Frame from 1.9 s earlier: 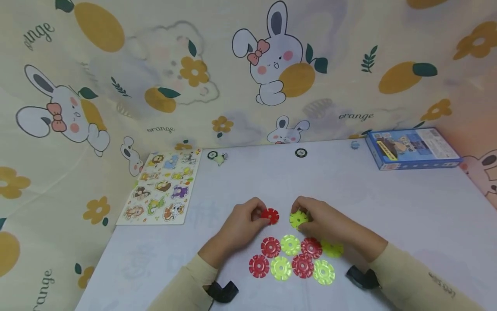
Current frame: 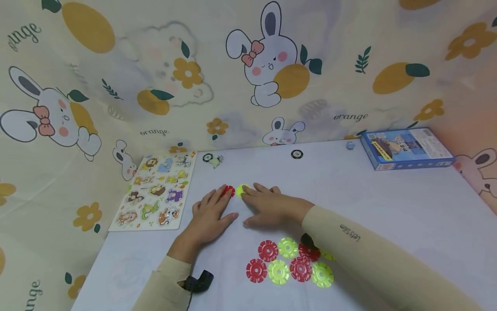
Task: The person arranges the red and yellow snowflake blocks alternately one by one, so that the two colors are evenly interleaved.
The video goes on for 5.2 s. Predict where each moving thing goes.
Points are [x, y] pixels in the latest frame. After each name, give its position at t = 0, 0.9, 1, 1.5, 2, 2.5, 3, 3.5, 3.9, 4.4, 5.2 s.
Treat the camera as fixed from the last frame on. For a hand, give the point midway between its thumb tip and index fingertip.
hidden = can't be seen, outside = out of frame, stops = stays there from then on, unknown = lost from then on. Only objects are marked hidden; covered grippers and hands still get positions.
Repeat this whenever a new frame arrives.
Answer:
red snowflake block: [309, 251] [309, 251] [309, 251] [309, 250] [299, 219] [283, 197] [266, 190] [262, 189] [259, 189] stops
right hand: [247, 208] [290, 198] [302, 199] [312, 245] [302, 217] [291, 206] [272, 207] unknown

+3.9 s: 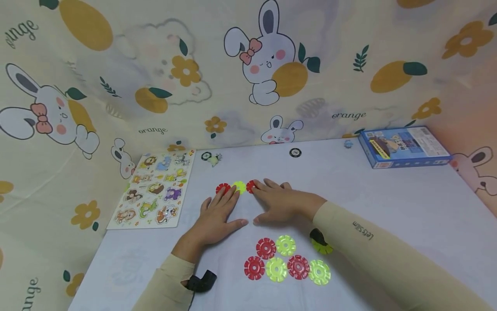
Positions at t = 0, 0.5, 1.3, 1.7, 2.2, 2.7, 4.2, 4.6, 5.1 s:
yellow snowflake block: [322, 244] [322, 244] [322, 244] [326, 246] [319, 236] [288, 191] [269, 183] stops

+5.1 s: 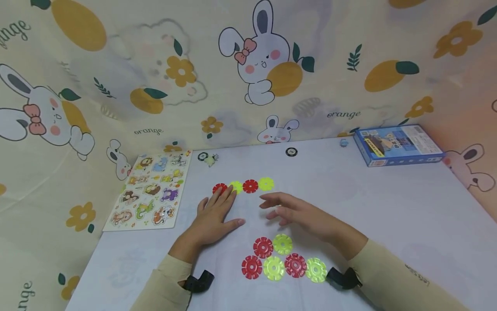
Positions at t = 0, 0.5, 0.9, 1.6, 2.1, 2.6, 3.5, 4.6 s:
red snowflake block: [262, 247] [262, 247] [269, 231] [298, 188] [287, 181] [282, 180] stops
yellow snowflake block: [283, 244] [283, 244] [283, 244] [283, 244] [283, 244] [283, 244] [283, 244] [307, 184]
right hand: [271, 205] [264, 248] [274, 226] [305, 195] [292, 196] [286, 196] [289, 223] [313, 181]

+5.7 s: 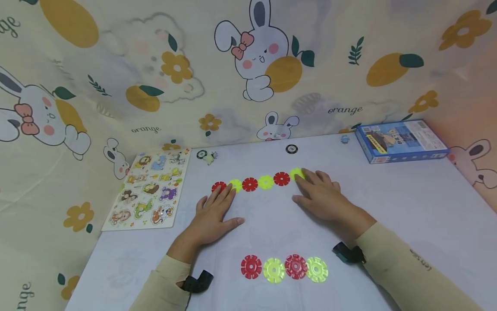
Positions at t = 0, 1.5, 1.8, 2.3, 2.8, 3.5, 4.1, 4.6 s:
red snowflake block: [251, 267] [251, 267] [251, 267] [254, 271] [299, 202] [315, 189] [316, 176] [313, 173]
right hand: [299, 188] [288, 188] [260, 232] [257, 267] [303, 195] [320, 199] [321, 192] [315, 189]

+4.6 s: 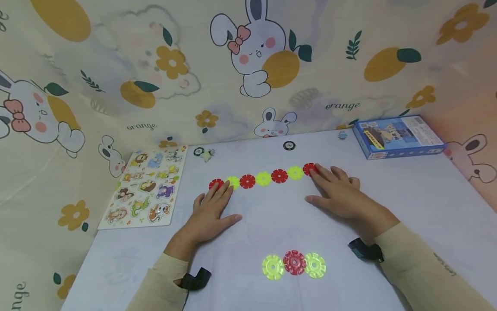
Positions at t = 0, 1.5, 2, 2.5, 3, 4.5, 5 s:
yellow snowflake block: [273, 267] [275, 258] [329, 181] [330, 166] stops
right hand: [313, 186] [277, 253] [333, 177] [332, 179] [329, 184] [297, 231] [297, 262]

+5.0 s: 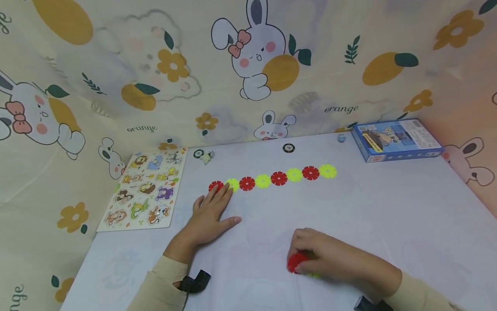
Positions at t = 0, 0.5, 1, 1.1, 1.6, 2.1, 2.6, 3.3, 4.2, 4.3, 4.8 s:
red snowflake block: [297, 263] [331, 194] [352, 169] [351, 170] [346, 168] stops
yellow snowflake block: [315, 275] [315, 275] [315, 275] [315, 275] [315, 275] [315, 275] [315, 275] [315, 275] [315, 275] [314, 262] [342, 188]
right hand: [297, 264] [332, 188] [355, 174] [352, 177] [347, 179] [347, 179] [345, 182] [346, 178] [315, 259] [316, 261] [349, 185]

